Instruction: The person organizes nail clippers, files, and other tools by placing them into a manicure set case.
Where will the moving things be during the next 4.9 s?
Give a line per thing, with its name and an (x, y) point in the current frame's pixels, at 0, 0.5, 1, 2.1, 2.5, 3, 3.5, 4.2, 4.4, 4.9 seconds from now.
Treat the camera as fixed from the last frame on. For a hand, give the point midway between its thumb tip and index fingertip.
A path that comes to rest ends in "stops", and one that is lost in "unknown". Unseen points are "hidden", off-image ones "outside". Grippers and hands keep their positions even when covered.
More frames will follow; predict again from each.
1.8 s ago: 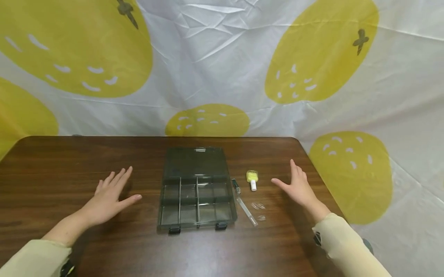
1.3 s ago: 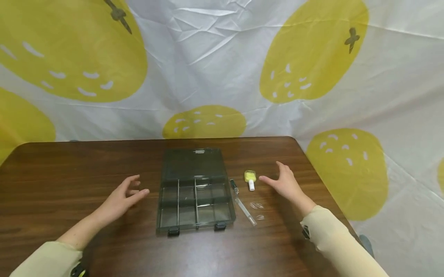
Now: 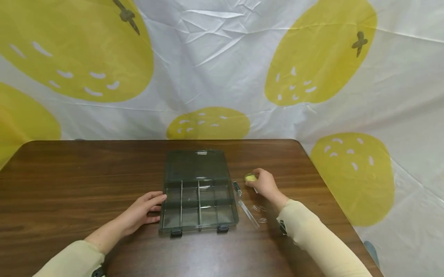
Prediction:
yellow nail polish bottle with white cap: (251, 180) (249, 179) (248, 174) (228, 175) (218, 183) (214, 189) (212, 193) stops
right hand: (251, 175) (250, 175) (249, 171) (230, 172) (220, 180) (216, 186) (214, 189) (226, 179) (235, 179) (247, 188)

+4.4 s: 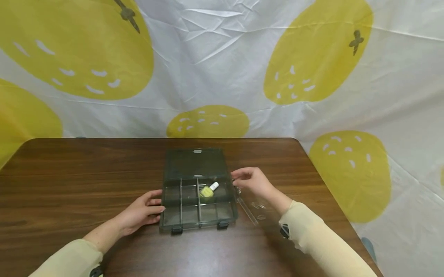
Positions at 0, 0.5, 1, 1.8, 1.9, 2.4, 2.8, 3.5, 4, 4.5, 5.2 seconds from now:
clear glass nail file: (248, 211) (248, 211) (248, 211) (245, 209) (245, 209) (249, 209) (252, 205) (262, 202) (254, 197) (237, 197) (216, 213)
right hand: (234, 177) (247, 185) (249, 201) (248, 207) (248, 207) (249, 202) (252, 198) (259, 196) (253, 192) (237, 192) (222, 197)

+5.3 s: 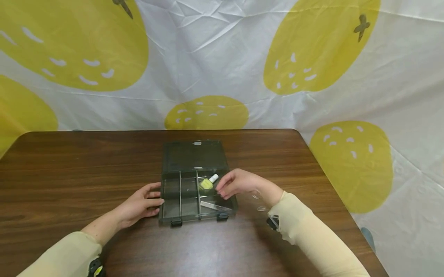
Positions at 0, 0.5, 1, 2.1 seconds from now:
right hand: (223, 189) (248, 184) (263, 188) (261, 192)

